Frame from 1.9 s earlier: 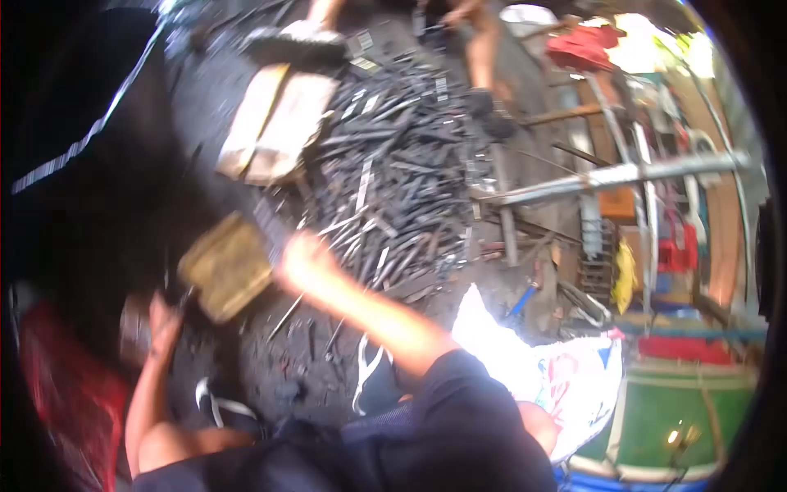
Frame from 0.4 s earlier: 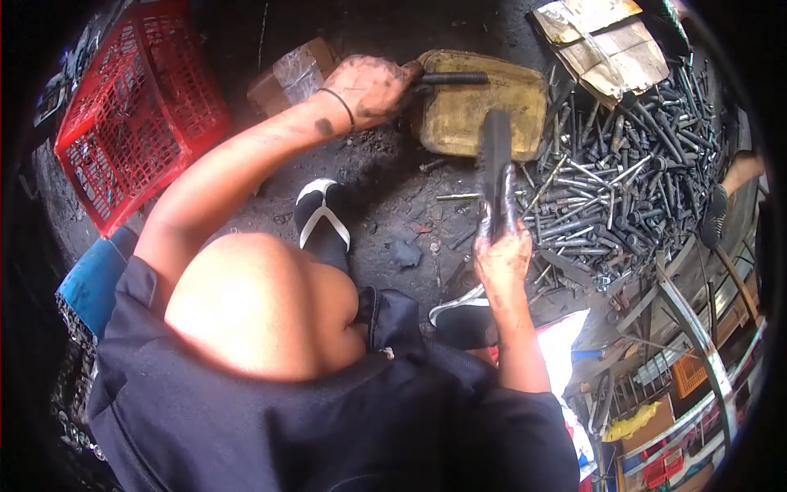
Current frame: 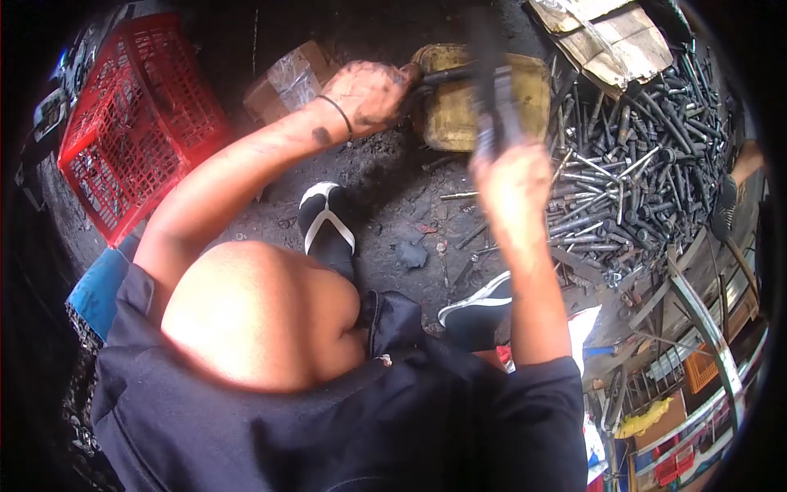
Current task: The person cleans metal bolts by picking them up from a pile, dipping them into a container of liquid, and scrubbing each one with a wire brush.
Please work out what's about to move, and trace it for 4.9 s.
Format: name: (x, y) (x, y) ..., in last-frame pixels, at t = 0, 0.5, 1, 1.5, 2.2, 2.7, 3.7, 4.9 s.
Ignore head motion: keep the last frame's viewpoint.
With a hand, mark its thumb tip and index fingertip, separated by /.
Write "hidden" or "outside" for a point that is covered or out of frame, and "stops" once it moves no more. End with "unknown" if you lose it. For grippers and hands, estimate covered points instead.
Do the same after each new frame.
black wire brush: (492, 80) (482, 71) (485, 157) (496, 139) (598, 39) (667, 304) (651, 286) (460, 111)
dark metal bolt: hidden hidden hidden hidden hidden hidden (694, 154) (431, 88)
left hand: (392, 101)/(411, 74) (396, 117)/(409, 84) (389, 103)/(405, 84) (407, 95)/(409, 66) (369, 90)/(395, 66) unknown
right hand: (490, 138)/(506, 123) (477, 121)/(492, 87) (483, 217)/(491, 199) (485, 192)/(509, 156) (584, 82)/(595, 71) (648, 338)/(668, 320) (636, 303)/(654, 291) (452, 159)/(473, 125)

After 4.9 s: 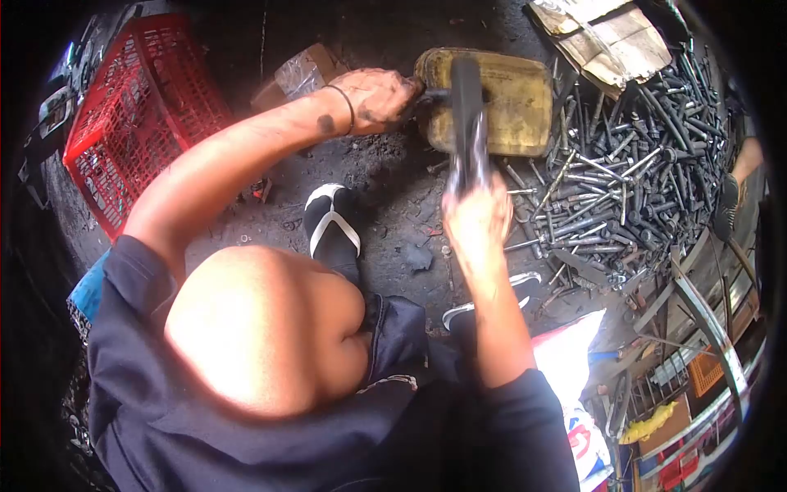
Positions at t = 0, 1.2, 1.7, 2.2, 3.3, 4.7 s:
black wire brush: (467, 117) (513, 53) (586, 76) (492, 53) (535, 68) (524, 49)
dark metal bolt: (439, 95) (452, 87) (452, 75) (447, 88) (454, 62) (457, 83)
left hand: (388, 111)/(410, 88) (409, 98)/(408, 84) (413, 80)/(417, 57) (409, 91)/(411, 77) (410, 67)/(401, 59) (403, 99)/(401, 84)
right hand: (460, 163)/(480, 130) (506, 60)/(521, 70) (571, 100)/(587, 78) (483, 59)/(493, 61) (523, 107)/(535, 86) (514, 66)/(530, 52)

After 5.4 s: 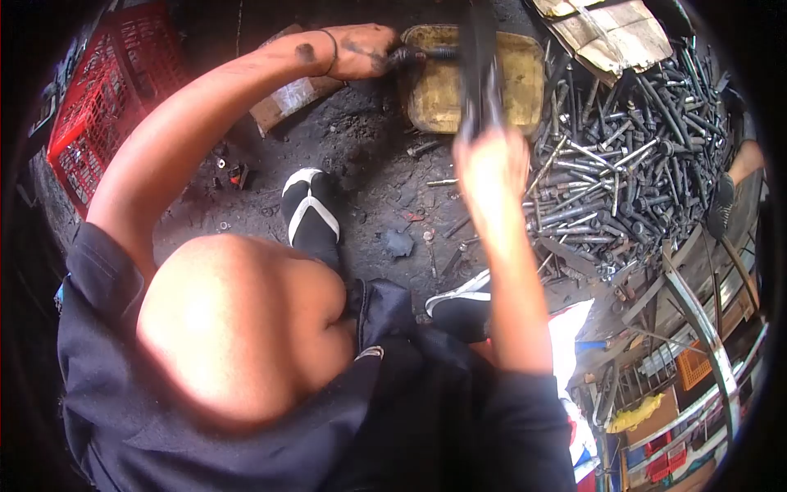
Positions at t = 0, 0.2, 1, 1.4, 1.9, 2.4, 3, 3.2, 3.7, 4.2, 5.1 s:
black wire brush: (478, 61) (530, 28) (498, 34) (543, 77) (491, 92) (508, 28) (516, 113) (505, 113) (579, 54) (501, 98) (579, 75)
dark metal bolt: (430, 54) (438, 42) (439, 47) (440, 38) (433, 47) (440, 40) (438, 48) (441, 52) (439, 35) (435, 38) (416, 57)
left hand: (375, 57)/(381, 47) (381, 51)/(380, 43) (382, 56)/(384, 46) (392, 54)/(394, 29) (382, 62)/(394, 37) (378, 71)/(385, 56) (408, 61)/(393, 38) (410, 54)/(395, 35) (363, 52)/(391, 16) (380, 54)/(384, 33) (362, 70)/(365, 45)
right hand: (472, 110)/(495, 83) (515, 70)/(524, 69) (491, 83)/(506, 54) (532, 106)/(560, 81) (481, 133)/(508, 96) (496, 67)/(519, 37) (502, 150)/(537, 117) (488, 151)/(527, 116) (563, 69)/(587, 50) (490, 138)/(522, 101) (541, 120)/(576, 97)

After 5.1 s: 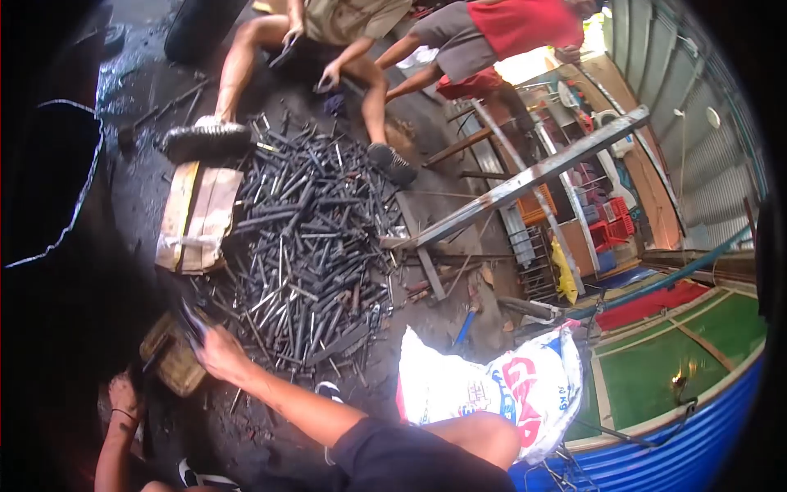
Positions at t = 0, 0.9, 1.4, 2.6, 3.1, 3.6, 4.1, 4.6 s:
black wire brush: (184, 307) (136, 264) (157, 342) (374, 302) (385, 268) (399, 269) (403, 268) (390, 237)
dark metal bolt: (154, 359) (146, 343) (143, 357) (53, 171) hidden hidden hidden hidden
left hand: (143, 387)/(133, 372) (133, 368)/(133, 352) (140, 389)/(136, 376) unknown
right hand: (194, 344)/(194, 316) (153, 300)/(157, 303) (184, 371)/(189, 370) (390, 330)/(381, 298) (390, 286)/(389, 265) (402, 280)/(405, 264) (405, 281)/(409, 268) (384, 262)/(397, 237)

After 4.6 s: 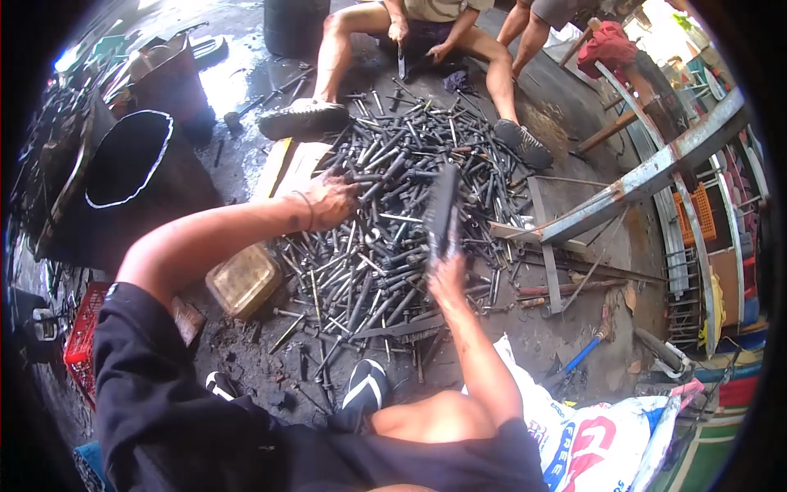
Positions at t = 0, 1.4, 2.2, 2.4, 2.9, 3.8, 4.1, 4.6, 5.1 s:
black wire brush: (443, 212) (246, 272) (205, 262) (219, 290) (235, 299) (205, 244) (233, 292) (218, 288) (212, 260)
dark metal bolt: (364, 180) (210, 283) (222, 297) (218, 295) (217, 288) (214, 280) (209, 288) (216, 291) (217, 277)
left hand: (345, 212)/(348, 207) (203, 298)/(202, 291) (210, 316)/(213, 306) (208, 314)/(209, 309) (205, 308)/(207, 292) (201, 296)/(201, 286) (198, 300)/(196, 295) (207, 305)/(203, 307) (202, 296)/(200, 299)
right hand: (432, 242)/(454, 212) (244, 296)/(257, 270) (210, 279)/(218, 279) (227, 310)/(223, 288) (239, 320)/(242, 303) (203, 249)/(214, 252) (237, 312)/(238, 289) (222, 310)/(229, 301) (209, 265)/(219, 265)

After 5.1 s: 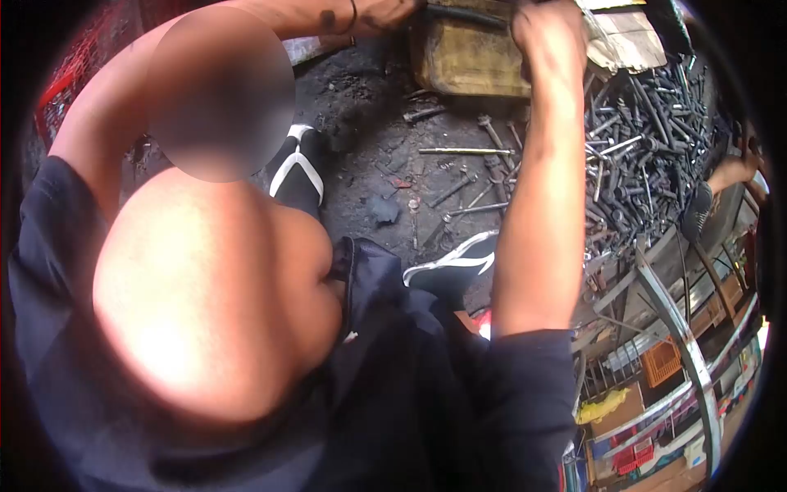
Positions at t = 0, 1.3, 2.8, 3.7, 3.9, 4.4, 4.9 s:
black wire brush: (523, 10) (500, 35) (576, 66) (527, 67) (549, 44) (594, 52) (517, 68)
dark metal bolt: (462, 15) (446, 16) (464, 1) (447, 30) (448, 31) (447, 36) (442, 31)
left hand: (399, 15)/(385, 15) (404, 24)/(391, 19) (407, 18)/outside (386, 44)/(397, 23) (378, 52)/(386, 38) (387, 58)/(384, 46) (387, 45)/(391, 39)
right hand: (516, 12)/(522, 26) (486, 65)/(506, 47) (542, 101)/(569, 79) (508, 100)/(520, 85) (528, 83)/(533, 101) (557, 94)/(560, 101) (508, 115)/(524, 98)

